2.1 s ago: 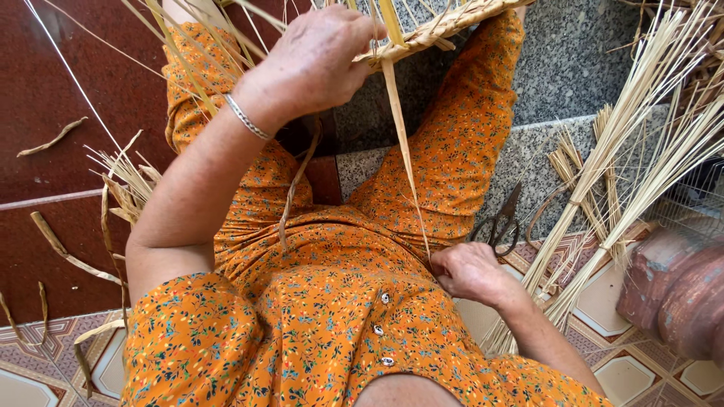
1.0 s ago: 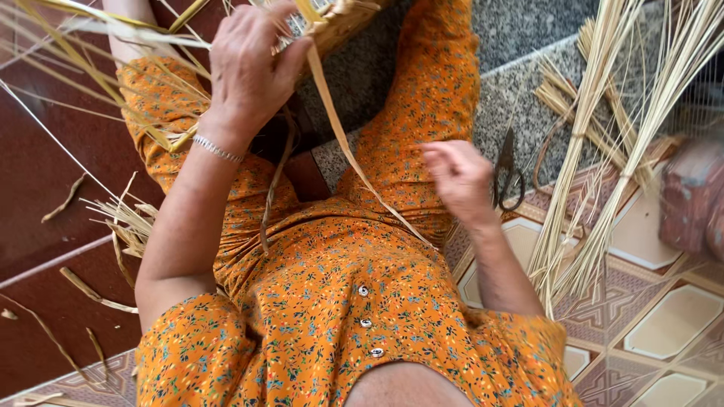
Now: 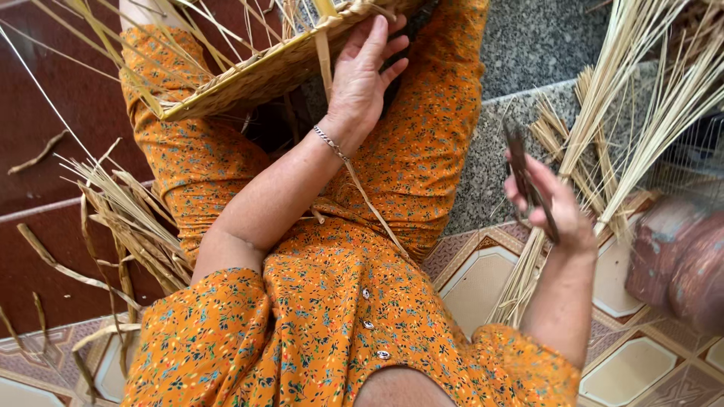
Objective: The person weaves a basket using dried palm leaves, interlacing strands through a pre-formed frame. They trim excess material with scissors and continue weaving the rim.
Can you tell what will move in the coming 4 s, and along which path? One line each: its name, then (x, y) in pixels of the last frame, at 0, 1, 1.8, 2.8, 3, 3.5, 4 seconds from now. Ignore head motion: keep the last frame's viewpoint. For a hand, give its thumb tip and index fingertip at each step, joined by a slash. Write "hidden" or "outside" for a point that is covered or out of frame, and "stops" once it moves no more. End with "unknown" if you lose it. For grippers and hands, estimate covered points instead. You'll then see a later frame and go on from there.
woven basket with yellow frame: (266, 51) (273, 24) (289, 75) stops
dark metal scissors: (528, 183) outside (522, 166) (452, 219) (448, 211) (457, 207) (477, 225)
long flat dried leaf strand: (345, 158) (345, 158) (346, 146) (387, 136) (385, 142) (374, 137) (424, 129)
left hand: (378, 27)/(386, 19) (392, 22)/(402, 18) (349, 153)/(359, 140) (382, 128)/(383, 128) (380, 135)/(380, 134) (375, 137)/(374, 132) (479, 188)/(482, 171)
right hand: (527, 214)/(508, 153) (447, 27)/outside (513, 171)/(528, 144) (457, 234)/(434, 198) (457, 216)/(429, 191) (462, 208)/(432, 189) (457, 229)/(472, 193)

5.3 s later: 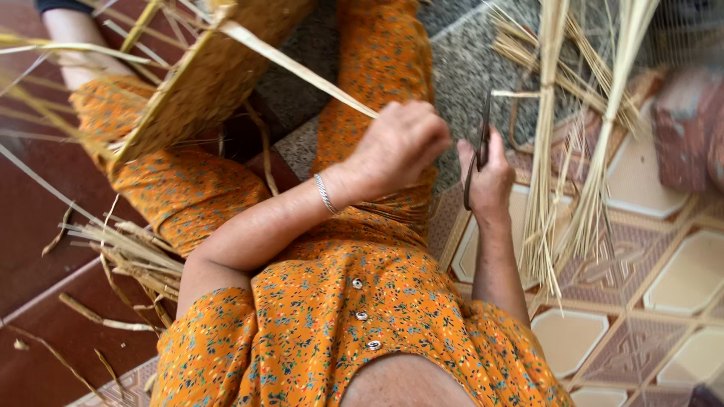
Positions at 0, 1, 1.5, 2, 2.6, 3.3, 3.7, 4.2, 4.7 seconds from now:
woven basket with yellow frame: (187, 68) (181, 11) (217, 6) (240, 3) (229, 19) (237, 19) (238, 19) (236, 18) outside
dark metal scissors: (481, 147) hidden hidden hidden (440, 138) stops
long flat dried leaf strand: (328, 88) (234, 80) (246, 18) outside outside outside outside outside (285, 69)
left hand: (447, 145)/(438, 138) outside unknown
right hand: (464, 149)/(480, 130) (227, 23)/(225, 10) outside outside (263, 26)/(279, 27) (263, 24)/(290, 26) (262, 28)/(275, 20) (264, 43)/(271, 44) (333, 128)/(338, 123)

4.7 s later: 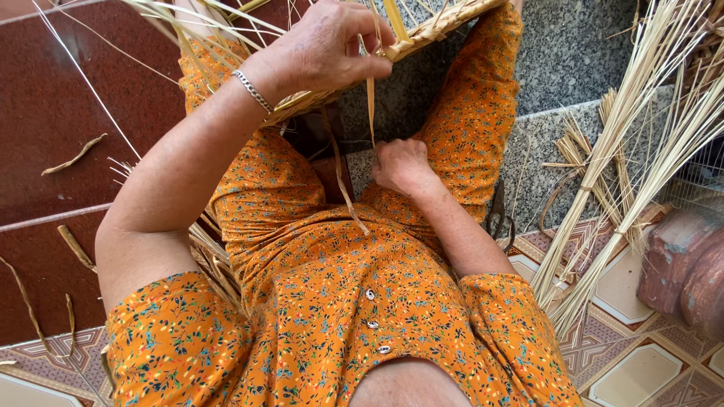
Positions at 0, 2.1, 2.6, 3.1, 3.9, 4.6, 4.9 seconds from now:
long flat dried leaf strand: (371, 104) hidden hidden (367, 31) (373, 33) (372, 31) (368, 83)
right hand: (381, 164)/(386, 161) (383, 61)/(389, 37) (384, 61)/(395, 45) (373, 65)/(394, 69) (374, 63)/(395, 69) (370, 72)/(384, 73) (381, 131)/(384, 136)

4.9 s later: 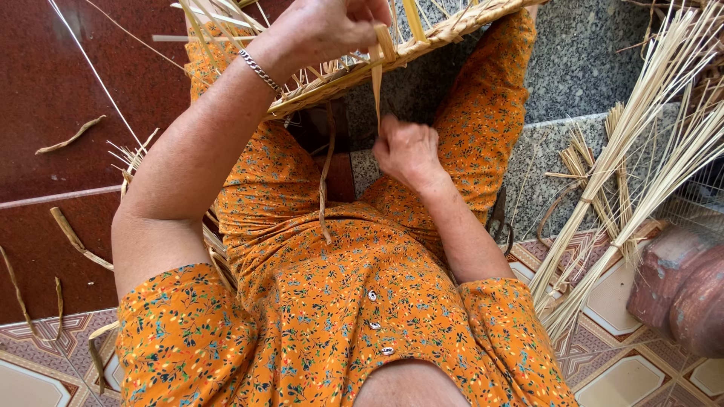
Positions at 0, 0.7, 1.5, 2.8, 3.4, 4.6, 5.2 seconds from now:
woven basket with yellow frame: (368, 45) (382, 31) (374, 36) (380, 25) (387, 7) (384, 16) (379, 19)
long flat dried leaf strand: (377, 85) (365, 115) (322, 87) (415, 42) (355, 22) (356, 43) (352, 44)
left hand: (382, 32)/(383, 27) (382, 70)/(380, 40) (365, 36)/(360, 32) (350, 39)/(354, 17) outside (355, 38)/(363, 39) (354, 49)/(354, 52)
right hand: (387, 133)/(389, 138) (366, 89)/(365, 87) (357, 103)/(358, 111) (364, 51)/(363, 39) (366, 64)/(371, 52) (364, 78)/(369, 65) (365, 81)/(368, 63)

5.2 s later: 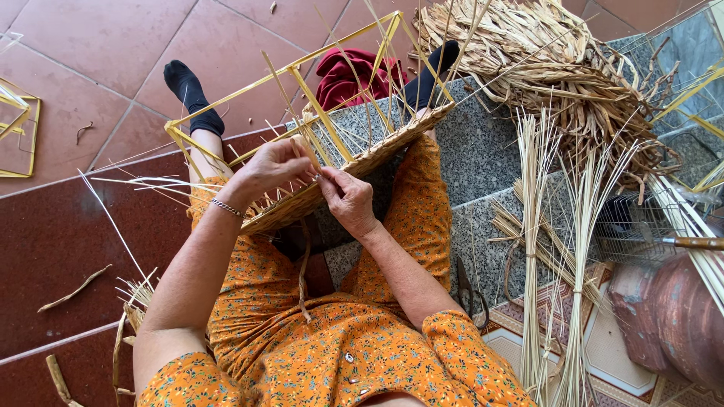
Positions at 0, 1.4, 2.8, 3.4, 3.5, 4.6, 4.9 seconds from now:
woven basket with yellow frame: (322, 138) (322, 137) (322, 138) (320, 129) (320, 139) (306, 141) (307, 144)
long flat dried leaf strand: (307, 156) (317, 158) (318, 158) (325, 195) (323, 196) (311, 206) (283, 140)
left hand: (308, 159)/(309, 162) (316, 180)/(305, 175) (319, 181)/(314, 176) (304, 164)/(309, 158) (298, 163)/(305, 155) (297, 166)/(295, 149) (295, 148)/(293, 153)
right hand: (320, 177)/(320, 165) (321, 184)/(331, 188) (321, 186)/(326, 188) (340, 232)/(344, 228) (339, 242)/(342, 236) (306, 200)/(308, 208) (312, 174)/(307, 182)

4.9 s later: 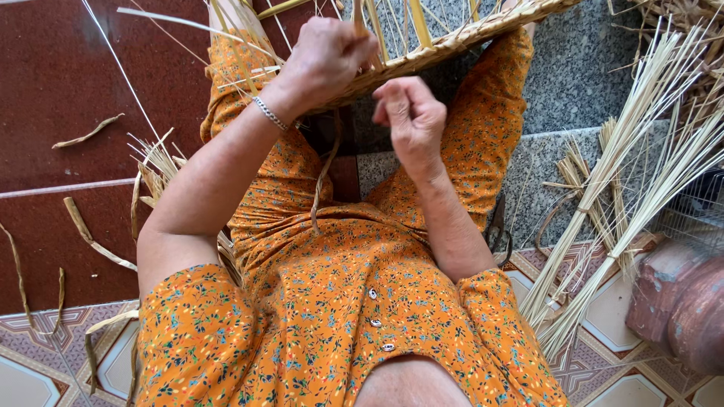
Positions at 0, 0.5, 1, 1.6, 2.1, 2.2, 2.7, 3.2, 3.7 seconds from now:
long flat dried leaf strand: (360, 25) (372, 33) (383, 40) (380, 40) (380, 39) (379, 40) (370, 103) (384, 88) (378, 125)
right hand: (388, 88)/(379, 96) (383, 84)/(388, 93) (381, 77)/(391, 90) (382, 76)/(391, 87) (369, 87)/(381, 78) (376, 84)/(381, 82) (363, 155)/(372, 136) (388, 94)/(393, 100) (370, 116)/(378, 122)

